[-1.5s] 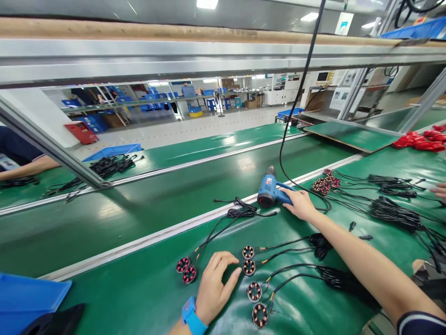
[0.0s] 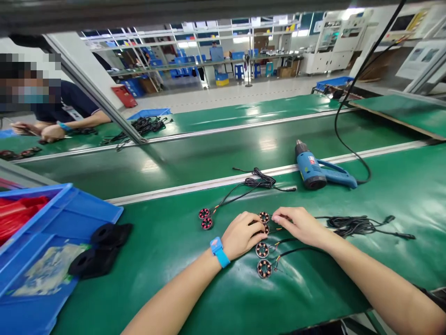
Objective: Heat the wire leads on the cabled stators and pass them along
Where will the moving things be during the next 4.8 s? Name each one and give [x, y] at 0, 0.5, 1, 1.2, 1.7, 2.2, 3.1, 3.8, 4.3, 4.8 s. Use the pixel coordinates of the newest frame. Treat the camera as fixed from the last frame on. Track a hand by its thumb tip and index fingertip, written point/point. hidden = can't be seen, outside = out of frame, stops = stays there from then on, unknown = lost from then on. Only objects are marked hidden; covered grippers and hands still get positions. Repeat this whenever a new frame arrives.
red stator pair with black cable: [206, 219] [206, 219] [206, 219] [206, 219] [206, 219] [209, 217] [227, 212] [254, 204] stops
copper stator pair with black cable: [264, 223] [264, 225] [264, 229] [263, 232] [264, 236] stops
left hand: [268, 235]/[266, 232] [271, 244]/[266, 239] [263, 227]/[264, 220] [265, 231]/[262, 226] [270, 237]/[264, 226] [220, 221]/[215, 216] [227, 224]/[226, 220] [252, 215]/[252, 212] stops
right hand: [274, 217]/[273, 224] [271, 225]/[271, 230] [278, 205]/[272, 206] [272, 213]/[267, 216] [270, 221]/[269, 224] [263, 196]/[258, 170] [306, 194]/[299, 188] [349, 200]/[328, 197] [346, 189]/[341, 186] [343, 207]/[339, 201]

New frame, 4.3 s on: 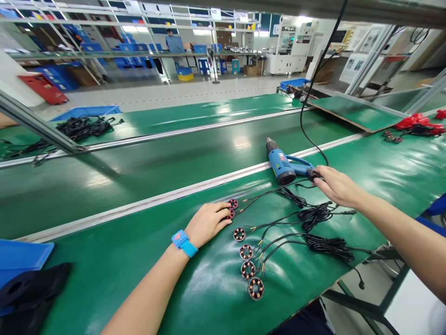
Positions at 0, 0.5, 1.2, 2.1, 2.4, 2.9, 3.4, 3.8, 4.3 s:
red stator pair with black cable: [232, 208] [231, 209] [236, 213] [237, 213] [237, 213] [238, 213] [233, 217] stops
left hand: [231, 220]/[230, 217] [231, 220]/[232, 217] [239, 226]/[236, 218] [240, 226]/[238, 212] [242, 213]/[240, 192] [242, 214]/[245, 195] [239, 218]/[233, 215] [240, 217]/[233, 214] [242, 211]/[238, 212]
right hand: [312, 181]/[308, 178] [312, 196]/[308, 191] [244, 224]/[241, 216] [251, 203]/[245, 202] [247, 209]/[243, 196] [248, 203]/[248, 206] [256, 201]/[248, 188] [259, 190]/[256, 183] [260, 188]/[258, 182]

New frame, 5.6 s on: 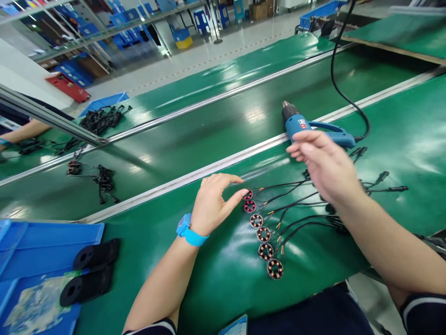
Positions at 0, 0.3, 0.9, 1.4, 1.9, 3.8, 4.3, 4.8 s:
red stator pair with black cable: [249, 200] [249, 200] [249, 198] [251, 200] [341, 186] hidden hidden hidden
copper stator pair with black cable: [260, 227] [260, 227] [254, 219] [258, 221] [328, 212] hidden hidden hidden
copper stator pair with black cable: [270, 260] [270, 260] [266, 253] [262, 247] [316, 235] hidden hidden hidden
red and copper stator pair with black cable: [74, 167] [74, 167] [74, 167] [74, 167] hidden [74, 154] [82, 147] [94, 145]
left hand: [248, 189]/[242, 182] [279, 262]/[255, 201] [275, 255]/[274, 220] [274, 262]/[265, 217] [328, 257]/[344, 208] [181, 150]/[174, 147] [171, 145]/[168, 145] [185, 154]/[190, 149]
right hand: [303, 147]/[295, 138] [373, 231]/[362, 172] [353, 212]/[324, 165] [361, 213]/[340, 186] outside unknown

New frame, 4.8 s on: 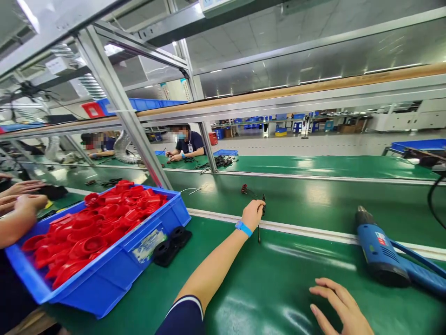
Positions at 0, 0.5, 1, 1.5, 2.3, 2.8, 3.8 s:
red and copper stator pair with black cable: [245, 189] [271, 204] [274, 200] [251, 212] [258, 255] [340, 299] [330, 278]
left hand: [261, 206]/[265, 205] [284, 233]/[288, 223] [272, 203]/[269, 199] [246, 213]/[245, 213] [255, 259]/[251, 253] [328, 319]/[319, 290] [328, 330]/[328, 318]
right hand: [316, 305]/[314, 289] [318, 299]/[313, 287] [313, 295]/[307, 282] [319, 294]/[313, 281] [355, 319]/[343, 295] outside [397, 275]/[405, 259]

